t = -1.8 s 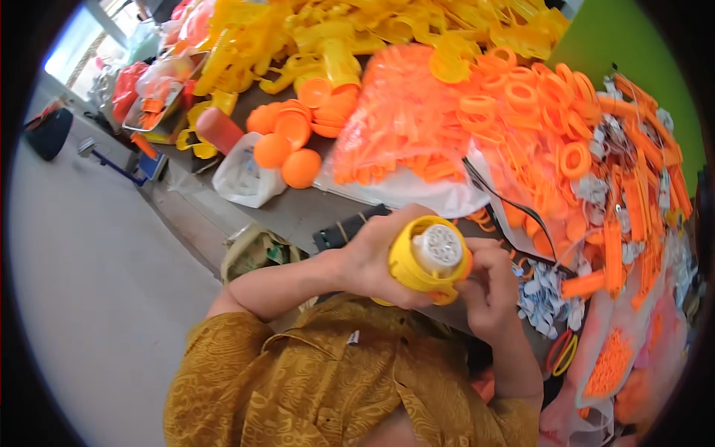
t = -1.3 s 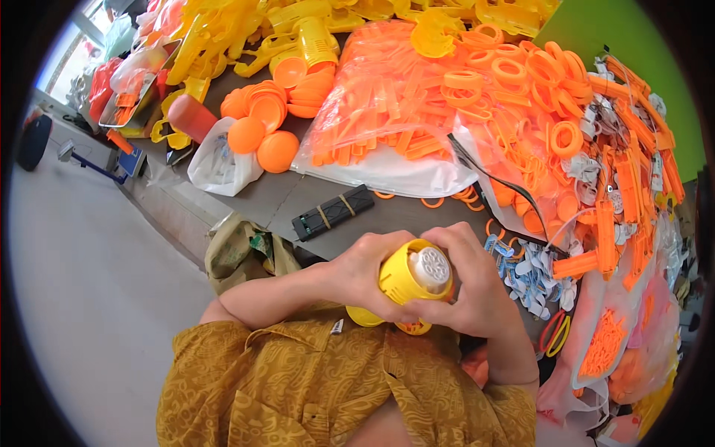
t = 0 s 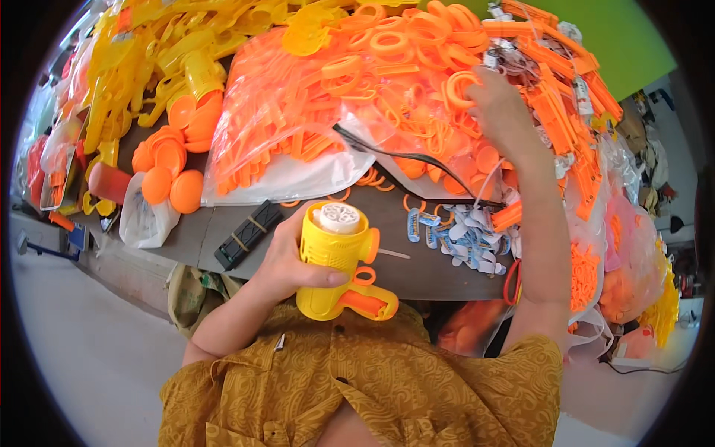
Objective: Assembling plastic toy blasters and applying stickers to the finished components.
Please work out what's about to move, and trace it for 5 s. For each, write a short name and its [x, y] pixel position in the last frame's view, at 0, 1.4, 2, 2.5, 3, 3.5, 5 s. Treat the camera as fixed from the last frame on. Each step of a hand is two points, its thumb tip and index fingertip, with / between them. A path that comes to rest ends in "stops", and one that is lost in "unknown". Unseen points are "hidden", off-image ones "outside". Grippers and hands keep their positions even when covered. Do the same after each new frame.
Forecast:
yellow toy blaster: [337, 264] [331, 300] [335, 312] [358, 291] [337, 251] [370, 238] [361, 235]
orange nozzle ring: [463, 89] [329, 265] [338, 283] [351, 272] [377, 229] [414, 229] [391, 219]
left hand: [343, 275]/[346, 212] [348, 313]/[342, 229] [351, 329]/[347, 258] [381, 320]/[377, 216] [325, 274]/[300, 227] [317, 158]/[312, 151] [358, 259]/[341, 195]
right hand: [483, 104]/[471, 85] [357, 290]/[348, 249] [352, 305]/[358, 275] [359, 303]/[356, 233] [413, 216]/[385, 203] [436, 211]/[411, 201] [415, 198]/[387, 191]

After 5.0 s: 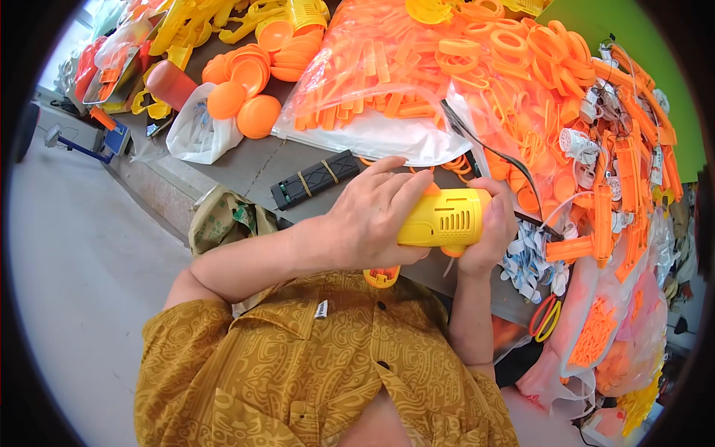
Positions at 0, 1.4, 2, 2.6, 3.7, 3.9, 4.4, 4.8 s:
yellow toy blaster: [436, 220] [453, 213] [452, 209] [407, 275] [414, 223] [413, 220] [421, 197] [424, 198]
orange nozzle ring: [486, 215] hidden hidden [484, 294] [466, 235] [464, 230] [473, 208] [476, 207]
orange top rail strip: [430, 189] [468, 187] [472, 178] [408, 252] [415, 192] [421, 191] [427, 170] [427, 168]
orange dome cap: hidden [257, 105] [399, 184] [337, 254] [364, 214] [365, 208] [371, 190] [375, 192]
left hand: [422, 243]/[434, 173] [266, 126]/[273, 100] [395, 214]/[403, 141] [365, 189]/[410, 224] [397, 251]/[404, 185] [397, 238]/[406, 188] [401, 214]/[399, 165] [409, 217]/[405, 165]
right hand: [501, 202]/[472, 186] [523, 221]/[504, 206] [529, 222]/[507, 201] [475, 317]/[479, 265] [488, 219]/[474, 206] [462, 215]/[468, 205] [559, 126]/[559, 117] [510, 74]/[512, 70]

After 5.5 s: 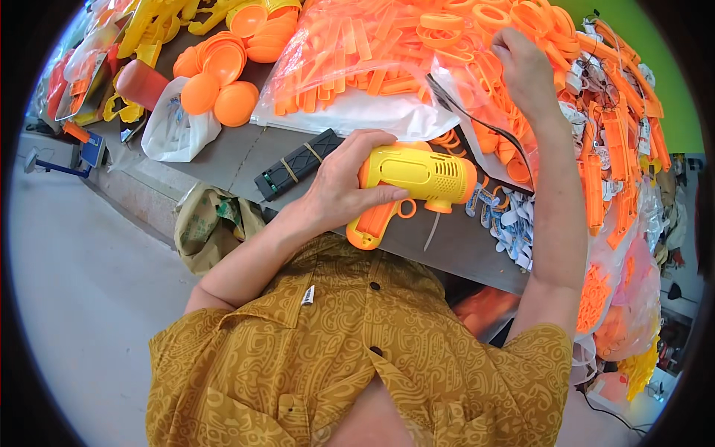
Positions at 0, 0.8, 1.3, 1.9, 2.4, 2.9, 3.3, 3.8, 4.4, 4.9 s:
yellow toy blaster: [416, 177] [415, 180] [388, 175] [414, 177] [410, 178] [400, 182] [392, 182] [404, 192] [426, 199] [426, 199]
orange nozzle ring: [468, 181] [467, 186] [466, 185] [464, 185] hidden hidden hidden [457, 207] stops
orange top rail strip: [414, 146] [415, 150] [414, 150] [413, 149] [415, 148] [413, 154] [410, 152] [403, 160] [422, 164] hidden
thin orange oval trim: hidden hidden hidden hidden [416, 186] [409, 188] [397, 181] [393, 187] hidden hidden
blue logo sticker: hidden hidden hidden hidden hidden hidden hidden hidden [481, 191] [481, 176]
left hand: [401, 195]/[393, 141] [401, 198]/[392, 146] [396, 198]/[389, 146] [395, 199]/[389, 145] [392, 206]/[396, 155] [382, 207]/[387, 155] [386, 201]/[389, 156] [368, 182]/[373, 150] [405, 212]/[418, 179] [448, 185]/[453, 153]
right hand: [497, 43]/[502, 44] [509, 46]/[512, 39] [419, 172]/[417, 160] [507, 106]/[514, 103] [433, 195]/[439, 192] [428, 190]/[428, 179] [417, 177]/[419, 174] [469, 188]/[474, 173] [494, 184]/[495, 188] [501, 162]/[500, 164]

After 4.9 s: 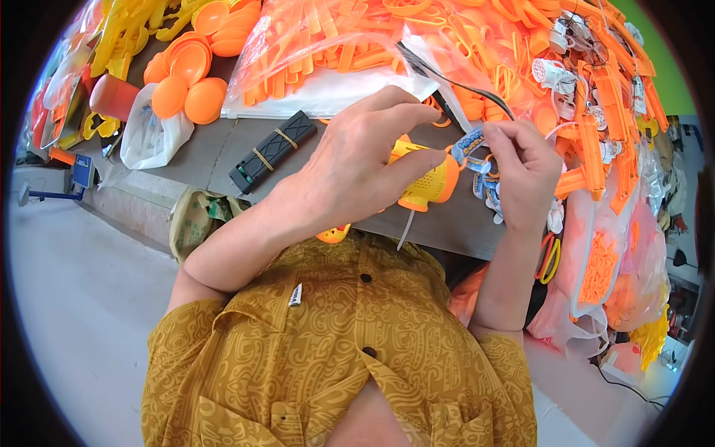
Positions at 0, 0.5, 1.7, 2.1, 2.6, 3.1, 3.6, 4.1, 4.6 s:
yellow toy blaster: [422, 181] [422, 181] [387, 167] [382, 166] [379, 165] [379, 166] [380, 165] [376, 164] [383, 169]
blue logo sticker: [469, 142] hidden [413, 140] [397, 169] [385, 162] [375, 164] [384, 166] stops
left hand: [432, 154]/[434, 119] [425, 153]/[410, 154] [342, 186]/[353, 165] [344, 187]/[355, 163] [349, 187]/[358, 164] [344, 188]/[360, 163] [342, 189]/[364, 161] [342, 187]/[373, 168] [340, 188]/[370, 167]
right hand: [488, 126]/[488, 128] [440, 159]/[441, 128] [432, 153]/[414, 87] [421, 175]/[385, 115] [395, 173]/[385, 108] [393, 173]/[367, 109] [386, 173]/[378, 117] [381, 177]/[391, 128] [408, 194]/[416, 159]

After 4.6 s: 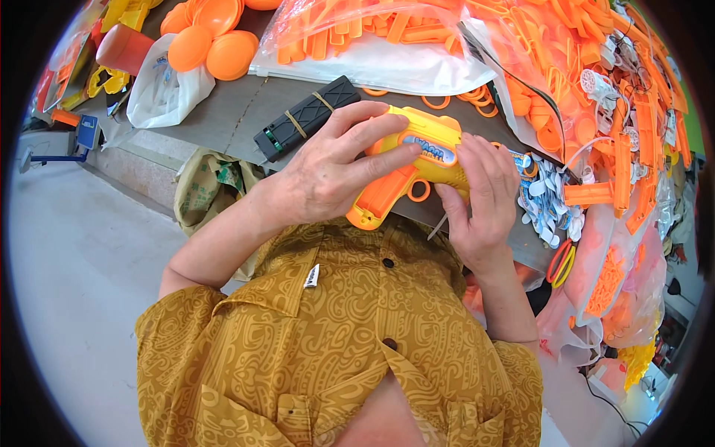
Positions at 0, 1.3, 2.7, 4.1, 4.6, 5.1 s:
yellow toy blaster: [422, 151] [422, 146] [421, 147] [480, 166] [451, 161] [456, 153]
orange top rail strip: [436, 118] [435, 114] [432, 112] [485, 109] [444, 124] [457, 116]
orange dome cap: [374, 144] [373, 146] [369, 133] hidden [494, 169] [499, 160]
left hand: [376, 166]/[416, 149] [372, 171]/[420, 149] [377, 167]/[409, 131] [412, 173]/[386, 96] [307, 84]/[314, 59] [413, 174]/[442, 130]
right hand: [447, 182]/[463, 147] [448, 158]/[458, 136] [454, 182]/[463, 139] [529, 207]/[593, 144] [347, 161]/[337, 130] [541, 155]/[544, 150]

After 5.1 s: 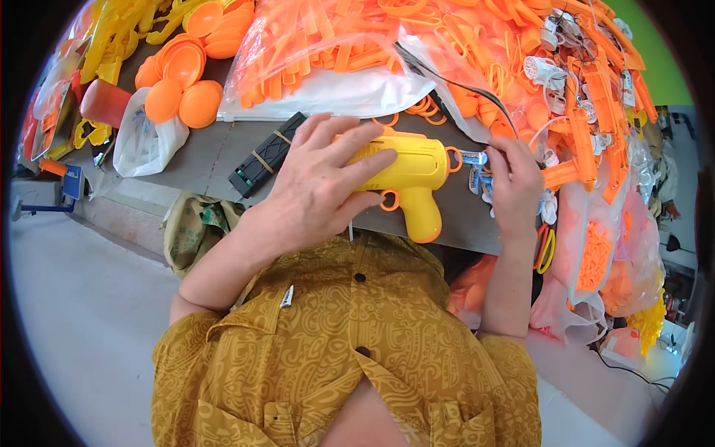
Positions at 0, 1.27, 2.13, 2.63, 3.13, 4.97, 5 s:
yellow toy blaster: [404, 165] [386, 169] [393, 168] [394, 169] [400, 172] [393, 170] [393, 170]
blue logo sticker: [473, 158] hidden hidden [470, 160] [483, 148] [441, 170] [439, 171]
left hand: [370, 192]/[387, 147] [366, 186]/[377, 144] [359, 192]/[389, 164] [365, 188]/[383, 130] [384, 189]/[407, 143] [360, 189]/[382, 171] [361, 189]/[383, 170]
right hand: [493, 149]/[494, 144] [428, 175]/[415, 150] [441, 179]/[439, 146] [476, 168]/[481, 152] [494, 151]/[502, 152] [443, 175]/[452, 143] [440, 176]/[448, 143]

